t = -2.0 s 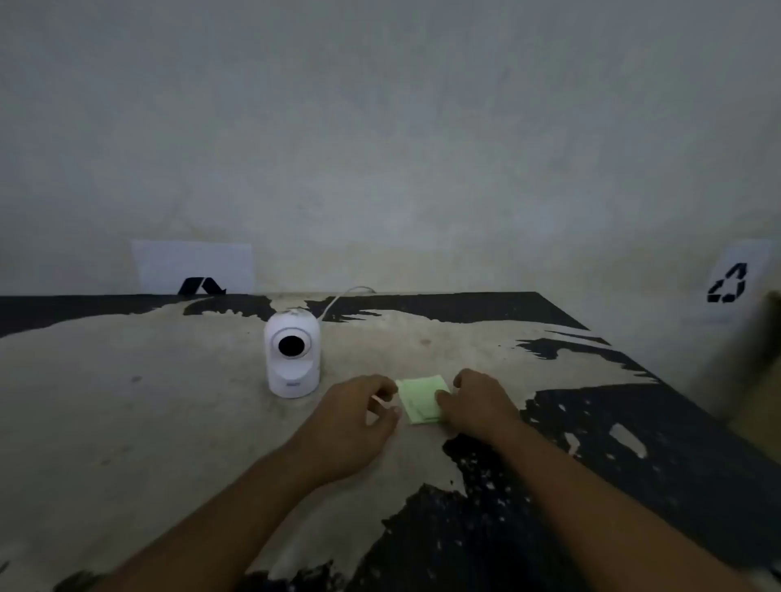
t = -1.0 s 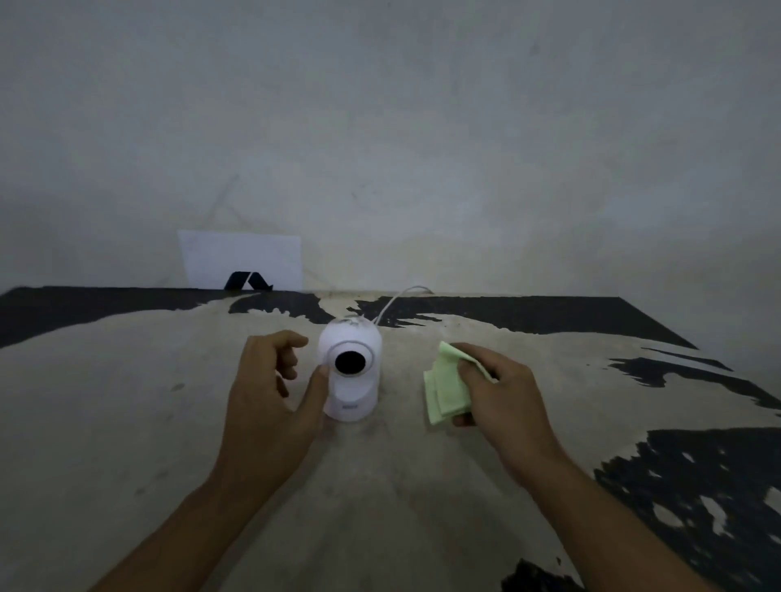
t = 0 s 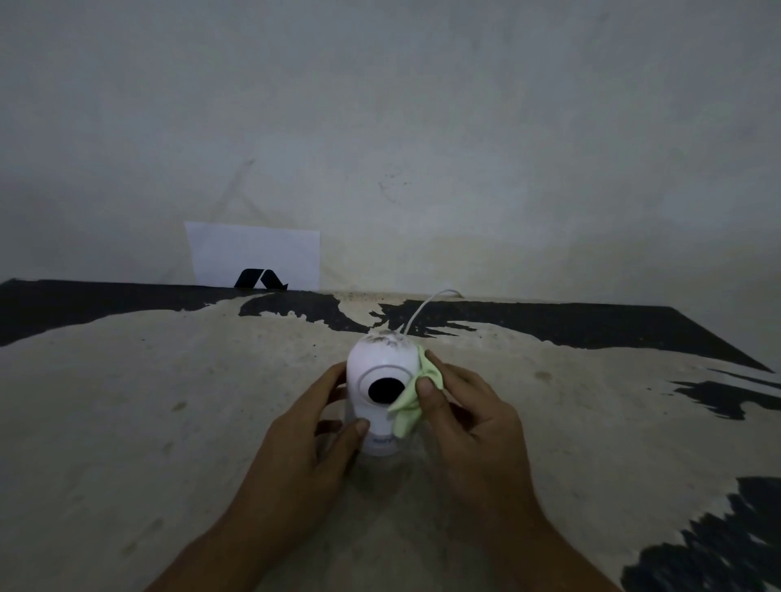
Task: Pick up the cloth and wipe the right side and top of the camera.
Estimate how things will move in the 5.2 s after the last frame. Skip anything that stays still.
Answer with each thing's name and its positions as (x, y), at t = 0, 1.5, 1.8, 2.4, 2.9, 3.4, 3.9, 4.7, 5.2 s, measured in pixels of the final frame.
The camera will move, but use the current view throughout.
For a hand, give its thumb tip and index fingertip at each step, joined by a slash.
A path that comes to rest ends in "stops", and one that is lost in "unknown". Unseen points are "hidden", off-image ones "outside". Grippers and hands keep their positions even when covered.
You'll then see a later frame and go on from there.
light green cloth: (415, 391) (428, 370) (430, 384) (414, 373) (425, 373) (414, 368) (427, 367) (415, 355) (428, 368)
right hand: (424, 387)/(425, 353) (437, 389)/(429, 355) (436, 387)/(426, 352) (410, 403)/(407, 362) (440, 392)/(443, 348) (432, 396)/(424, 355) (439, 382)/(428, 349) (439, 381)/(424, 344) (449, 391)/(433, 346)

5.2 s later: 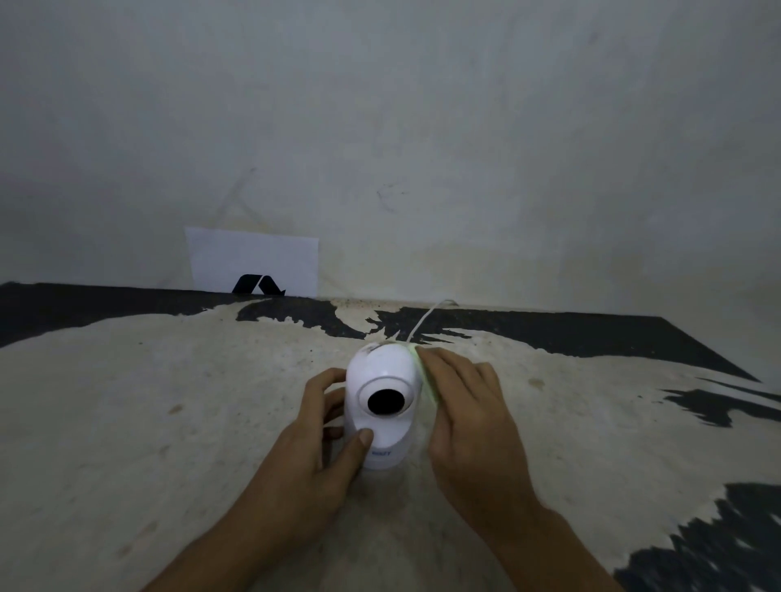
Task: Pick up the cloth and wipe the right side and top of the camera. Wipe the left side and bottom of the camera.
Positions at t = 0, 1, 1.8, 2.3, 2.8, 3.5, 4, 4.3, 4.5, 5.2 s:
light green cloth: (423, 372) (382, 377) (417, 439) (423, 446) (422, 432) (418, 438) (399, 367) (404, 372) (394, 355) (389, 340)
right hand: (443, 395)/(428, 351) (384, 422)/(370, 376) (422, 411)/(404, 391) (421, 420)/(418, 399) (430, 406)/(423, 383) (428, 404)/(417, 376) (376, 416)/(394, 349) (396, 399)/(400, 356) (413, 381)/(396, 351) (418, 344)/(391, 344)

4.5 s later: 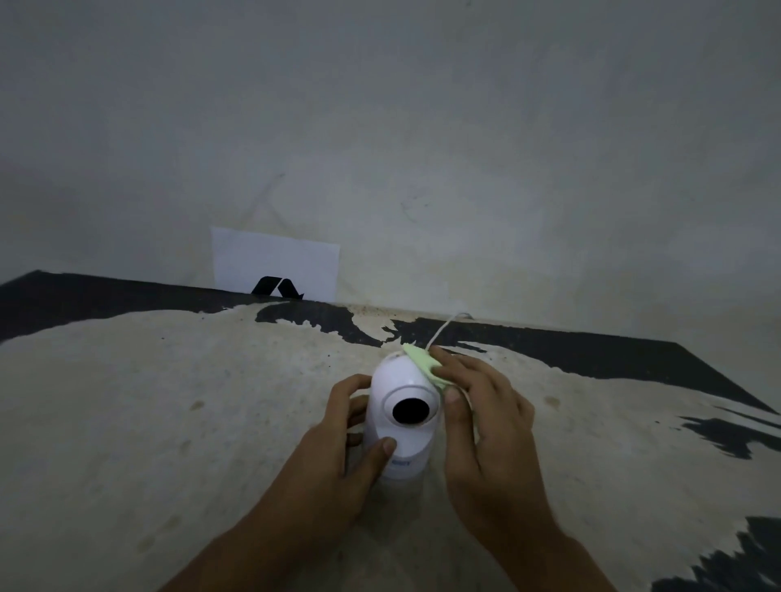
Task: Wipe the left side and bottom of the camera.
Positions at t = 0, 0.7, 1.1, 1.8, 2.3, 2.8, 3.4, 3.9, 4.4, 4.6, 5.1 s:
light green cloth: (423, 365) (416, 350) (416, 348) (417, 344) (394, 349) (434, 358) (422, 373) (442, 376) (444, 419) (446, 406) (448, 454)
left hand: (403, 443)/(386, 377) (403, 441)/(383, 376) (402, 440)/(382, 377) (404, 436)/(374, 371) (398, 436)/(353, 363) (402, 437)/(358, 363) (402, 450)/(361, 369) (404, 449)/(363, 365) (404, 452)/(365, 369) (403, 454)/(368, 371) (402, 448)/(383, 381)
right hand: (442, 392)/(425, 362) (445, 356)/(418, 355) (447, 354)/(421, 361) (437, 347)/(413, 347) (420, 380)/(400, 340) (430, 409)/(430, 364) (440, 437)/(415, 385) (455, 454)/(450, 384) (424, 481)/(453, 405) (412, 493)/(436, 438) outside/(420, 506)

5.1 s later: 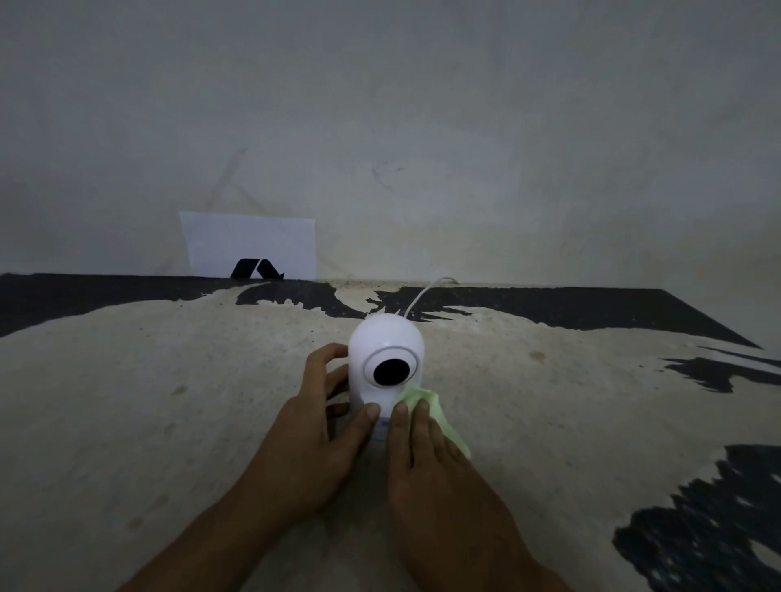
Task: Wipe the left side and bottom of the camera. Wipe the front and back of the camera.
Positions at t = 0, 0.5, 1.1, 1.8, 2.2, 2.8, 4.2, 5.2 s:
light green cloth: (431, 413) (418, 431) (374, 418) (321, 357) (361, 332) (358, 331) (373, 319) (353, 334)
left hand: (382, 410)/(357, 346) (366, 386)/(357, 350) (401, 431)/(380, 396) (303, 343)/(306, 322) (355, 349)/(344, 309) (387, 407)/(358, 330) (350, 338)/(377, 300) (305, 274)/(394, 314)
right hand: (385, 546)/(406, 464) (446, 387)/(415, 381) (413, 416)/(386, 407) (412, 397)/(419, 343) (383, 406)/(419, 335) (384, 408)/(418, 333) (381, 412)/(420, 330) (378, 410)/(416, 329)

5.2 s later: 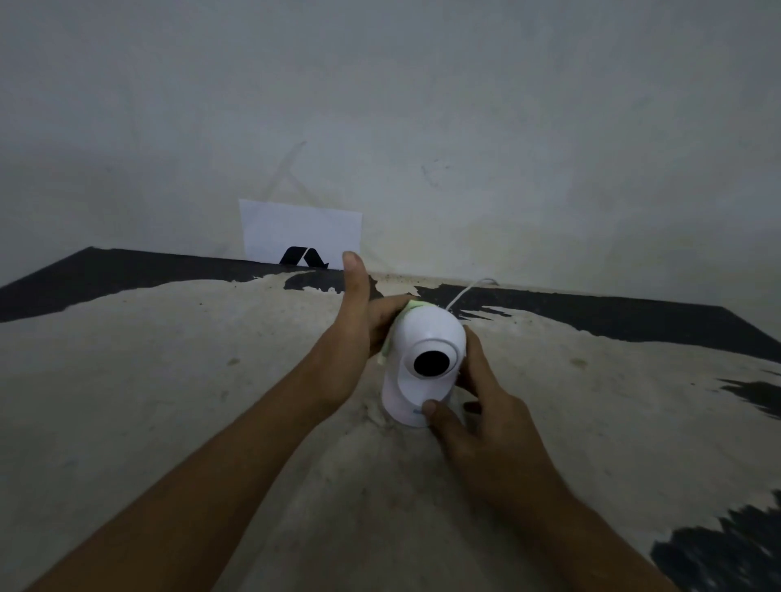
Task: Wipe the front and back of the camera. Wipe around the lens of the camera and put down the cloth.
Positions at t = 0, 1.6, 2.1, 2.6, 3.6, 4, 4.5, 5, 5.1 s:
light green cloth: (400, 320) (391, 353) (385, 371) (394, 387) (403, 393) (415, 393) (419, 385) (447, 381) (436, 373)
left hand: (362, 259)/(439, 305) (412, 418)/(413, 347) (426, 436)/(401, 355) (477, 484)/(445, 381) (425, 387)/(407, 330) (403, 361)/(414, 331) (391, 365)/(395, 322) (403, 378)/(400, 321) (409, 387)/(398, 321)

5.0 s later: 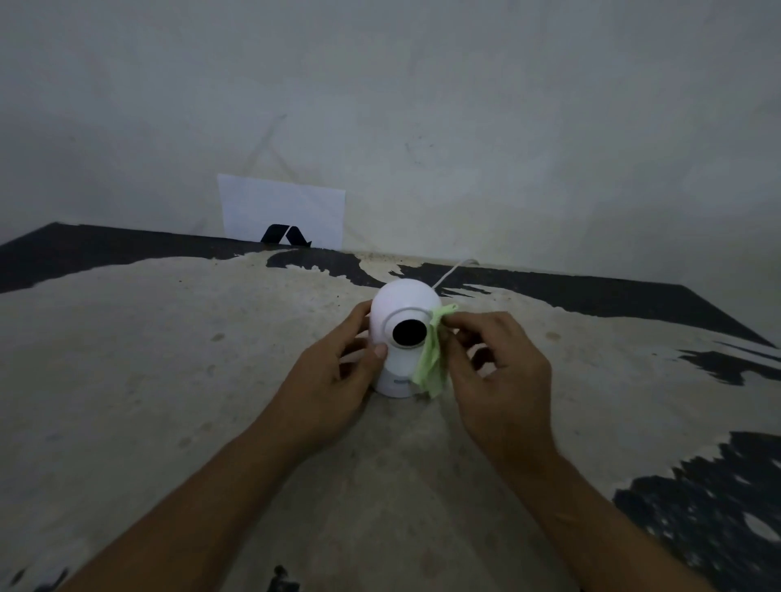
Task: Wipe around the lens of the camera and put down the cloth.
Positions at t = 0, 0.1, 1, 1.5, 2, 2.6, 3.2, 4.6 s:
light green cloth: (432, 350) (422, 343) (412, 323) (405, 331) (405, 324) (409, 329) (445, 363) (550, 386)
left hand: (391, 348)/(387, 294) (397, 356)/(386, 294) (393, 358)/(384, 292) (393, 359)/(382, 293) (393, 358)/(382, 291) (393, 359)/(383, 295) (398, 360)/(386, 293) (555, 373)/(539, 365)
right hand: (448, 339)/(449, 319) (432, 349)/(435, 317) (418, 364)/(410, 314) (404, 364)/(409, 323) (409, 364)/(401, 320) (425, 366)/(408, 320) (452, 386)/(439, 353) (572, 369)/(547, 380)

